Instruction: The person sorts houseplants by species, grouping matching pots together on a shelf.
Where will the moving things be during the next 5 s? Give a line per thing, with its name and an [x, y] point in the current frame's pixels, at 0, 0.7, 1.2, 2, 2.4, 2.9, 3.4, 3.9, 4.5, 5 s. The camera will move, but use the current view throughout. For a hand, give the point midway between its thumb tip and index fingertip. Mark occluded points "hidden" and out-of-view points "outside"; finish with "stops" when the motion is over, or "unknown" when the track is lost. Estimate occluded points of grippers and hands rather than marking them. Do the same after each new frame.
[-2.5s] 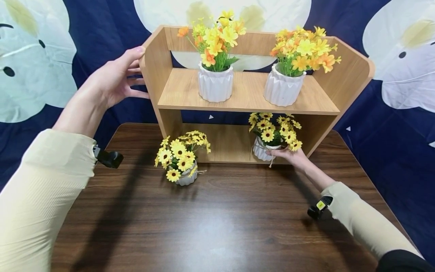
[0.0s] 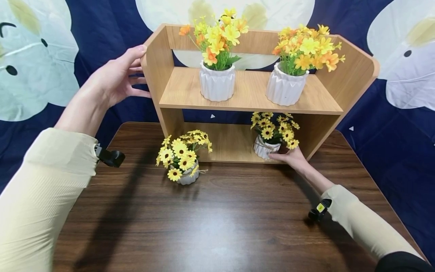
right hand: [267, 144] [275, 154] [272, 158] [252, 162] [243, 162] [230, 163] [214, 164] [202, 165] [190, 166] [185, 165]

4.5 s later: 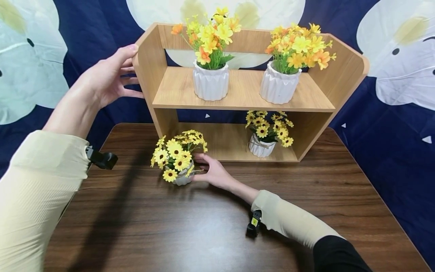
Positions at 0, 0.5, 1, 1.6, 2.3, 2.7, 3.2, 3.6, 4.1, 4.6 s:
yellow daisies in white pot with twine: [179, 158] [179, 158] [179, 158] [179, 158] [181, 156] [187, 153] [198, 147] [203, 139] [207, 135] [208, 134]
right hand: [185, 167] [180, 166] [177, 165] [175, 166] [177, 164] [183, 162] [193, 154] [198, 146] [202, 141] [204, 141]

